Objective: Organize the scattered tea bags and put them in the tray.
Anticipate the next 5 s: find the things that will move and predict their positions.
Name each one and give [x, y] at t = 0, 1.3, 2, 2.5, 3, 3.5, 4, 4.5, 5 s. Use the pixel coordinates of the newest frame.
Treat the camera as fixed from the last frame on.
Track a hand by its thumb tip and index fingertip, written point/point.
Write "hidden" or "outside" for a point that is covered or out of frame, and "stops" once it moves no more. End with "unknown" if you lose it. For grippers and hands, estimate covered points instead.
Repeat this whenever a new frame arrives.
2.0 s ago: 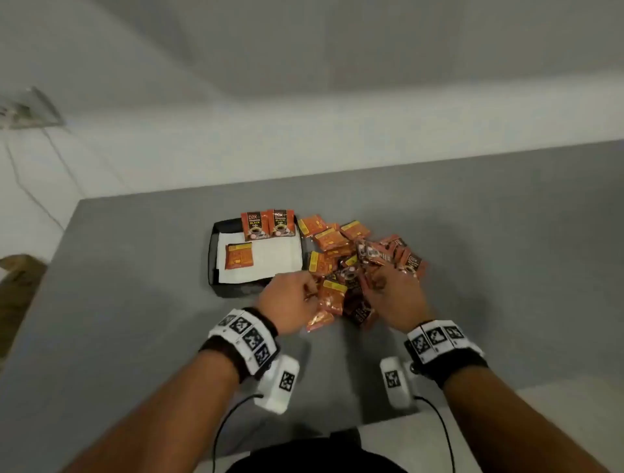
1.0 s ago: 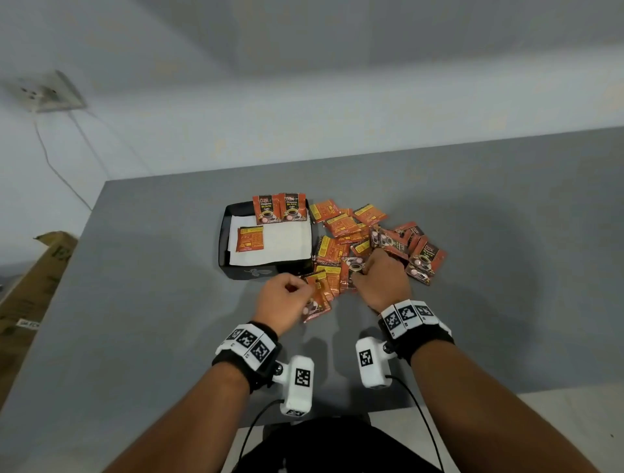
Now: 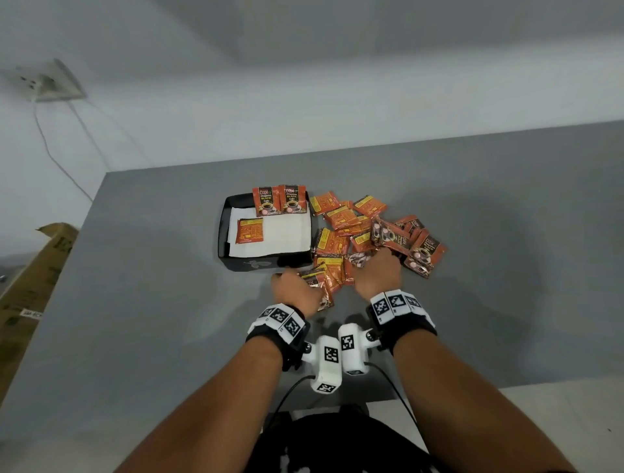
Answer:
bunch of dark red sachets: [409, 243] [409, 243] [389, 233] [396, 226] [400, 237] [400, 237] [400, 237] [380, 223] [392, 224]
bunch of mixed orange sachets: [322, 285] [338, 272] [349, 275] [308, 229] [275, 234] [277, 258] [278, 257] [259, 257] [259, 257]
left hand: [323, 287]/[303, 282] [346, 279]/[322, 266] [351, 274]/[337, 254] [309, 220]/[306, 209] [259, 238]/[262, 229] [262, 265]/[259, 247] [264, 264]/[260, 242] [338, 241]/[340, 235] [364, 269]/[352, 243]
right hand: [348, 263]/[374, 260] [379, 284]/[390, 262] [384, 250]/[397, 243] [390, 235]/[400, 225] [279, 232]/[276, 228] [278, 260]/[281, 241] [277, 263]/[282, 239] [376, 235]/[381, 227] [385, 232]/[392, 225]

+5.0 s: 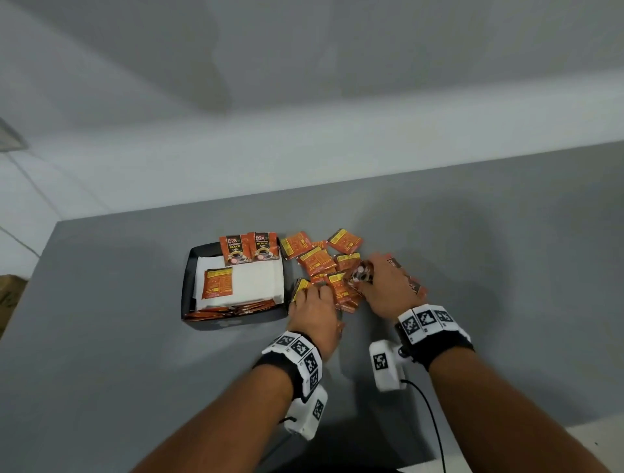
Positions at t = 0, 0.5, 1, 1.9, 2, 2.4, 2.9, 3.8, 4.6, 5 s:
bunch of dark red sachets: [369, 272] [361, 277] [406, 285] [400, 284] [399, 284] [393, 281] [396, 275] [393, 281] stops
small bunch of orange sachets: hidden hidden hidden [303, 290] [304, 290] [314, 298] [338, 304] [243, 298] [241, 305] [253, 296]
left hand: [342, 320]/[329, 291] [336, 290]/[335, 289] [359, 301]/[341, 266] [341, 330]/[326, 296] [341, 331]/[326, 294] [340, 335]/[326, 303] [335, 309]/[338, 284] [211, 302]/[217, 292] [229, 333]/[225, 296] [215, 320]/[224, 294]
right hand: [362, 279]/[368, 270] [356, 285]/[370, 266] [412, 279]/[408, 279] [402, 287]/[410, 280] [400, 292]/[405, 294] [396, 309]/[416, 290] [389, 279]/[402, 262] [227, 321]/[238, 296] [229, 340]/[233, 286] [287, 292]/[283, 262]

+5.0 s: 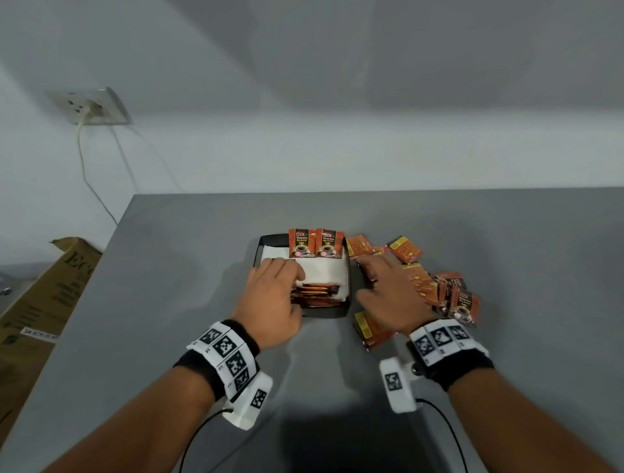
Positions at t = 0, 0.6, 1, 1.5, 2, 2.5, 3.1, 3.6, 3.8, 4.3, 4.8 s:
bunch of dark red sachets: [456, 297] [456, 297] [463, 297] [451, 295] [457, 295] [456, 291] [451, 288] [477, 296] [479, 303] [393, 251] [301, 288]
small bunch of orange sachets: [316, 291] [297, 292] [297, 292] [297, 292] [297, 292] [297, 292] [297, 292] [297, 292] [297, 292] hidden hidden
handful of orange sachets: hidden hidden hidden hidden hidden hidden [381, 254] [394, 256] [398, 264] [336, 236] [292, 284]
left hand: [291, 308]/[301, 285] [386, 341]/[391, 303] [390, 341]/[383, 308] [424, 298]/[420, 282] [420, 286]/[406, 259] [425, 281]/[409, 268] [384, 271]/[369, 261] [391, 270]/[385, 251] [392, 273]/[393, 253] [320, 238]/[327, 234] [285, 287]/[289, 280]
right hand: [359, 292]/[354, 261] [383, 337]/[379, 313] [465, 309]/[474, 287] [444, 297]/[454, 307] [458, 294]/[466, 296] [450, 301]/[466, 300] [442, 288]/[450, 281] [470, 297]/[473, 304] [473, 302]/[472, 311] [398, 253]/[396, 243] [311, 286]/[307, 280]

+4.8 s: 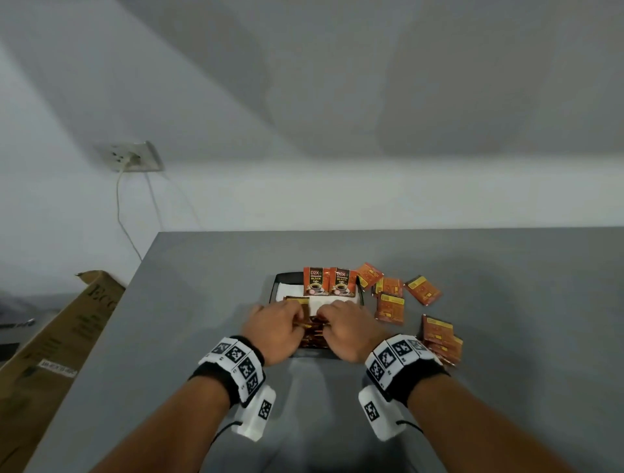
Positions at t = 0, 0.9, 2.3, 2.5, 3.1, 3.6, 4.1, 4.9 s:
orange sachet with yellow stripe: [391, 308] [391, 308] [391, 308] [391, 308] [391, 308] [393, 302] [403, 329] hidden
stack of orange yellow-striped sachets: [441, 339] [441, 339] [441, 339] [441, 339] [427, 349] [442, 348] [441, 352] [458, 359]
left hand: [300, 326]/[304, 319] [289, 299]/[298, 289] [318, 355]/[312, 314] [321, 359]/[312, 313] [385, 330]/[385, 320] [404, 333]/[392, 307] [395, 337]/[381, 305] [447, 365]/[449, 342]
right hand: [325, 326]/[321, 319] [305, 352]/[304, 319] [317, 357]/[314, 309] [313, 360]/[313, 307] [422, 325]/[440, 332] [449, 321]/[458, 316] [450, 338]/[451, 336] [459, 357]/[471, 342]

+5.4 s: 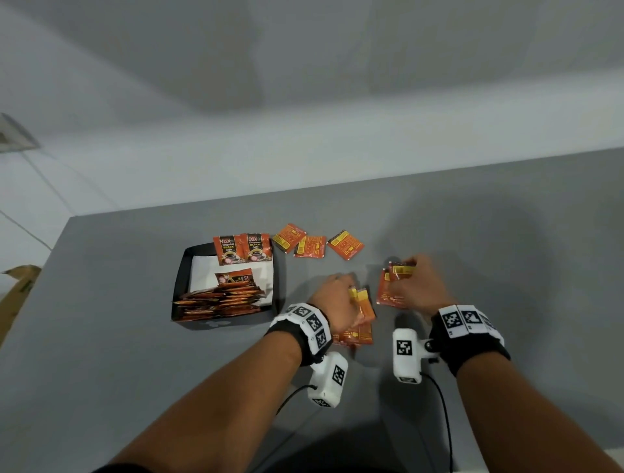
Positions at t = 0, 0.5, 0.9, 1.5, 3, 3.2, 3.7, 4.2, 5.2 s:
orange sachet with yellow stripe: [289, 237] [289, 237] [289, 237] [289, 237] [289, 237] [289, 237] [289, 237] [296, 256] hidden
orange sachet with yellow stripe: [346, 245] [346, 245] [346, 245] [346, 245] [346, 245] [346, 245] [355, 256] [350, 243] [302, 285]
stack of orange yellow-striped sachets: [371, 304] [352, 326] [350, 310] [200, 249] [210, 283] [219, 279] stops
left hand: [354, 302]/[356, 290] [343, 346]/[344, 313] [335, 330]/[336, 308] [182, 256]/[189, 235] [196, 280]/[205, 267] [205, 270]/[209, 260] [333, 265]/[325, 247] [328, 288]/[324, 261] [285, 278]/[292, 271]
right hand: [386, 292]/[401, 269] [356, 341]/[356, 307] [359, 305]/[365, 288] [239, 242]/[232, 242] [207, 292]/[221, 258] [247, 251]/[254, 246] [356, 266]/[361, 259] [345, 252]/[349, 240] [307, 294]/[301, 274]

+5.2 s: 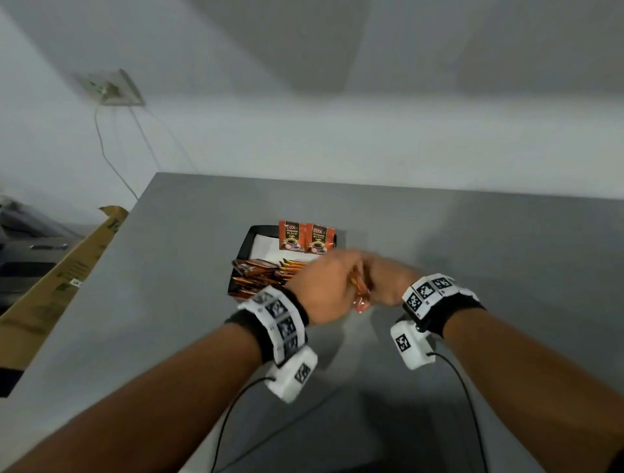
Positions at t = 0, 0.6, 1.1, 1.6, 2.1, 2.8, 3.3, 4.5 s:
stack of orange yellow-striped sachets: [273, 268] [273, 268] [273, 268] [269, 262] [272, 264] [275, 253] [268, 279] [277, 272]
left hand: [348, 284]/[358, 280] [266, 253]/[279, 251] [271, 230]/[284, 235] [256, 290]/[262, 257] [254, 290]/[277, 250] [265, 277]/[279, 241] [265, 318]/[280, 255] [278, 308]/[283, 255]
right hand: [362, 301]/[360, 279] [305, 255]/[282, 232] [301, 237]/[305, 241] [282, 281]/[294, 253] [280, 294]/[287, 245] [285, 279]/[285, 231] [258, 314]/[280, 252] [261, 288]/[298, 263]

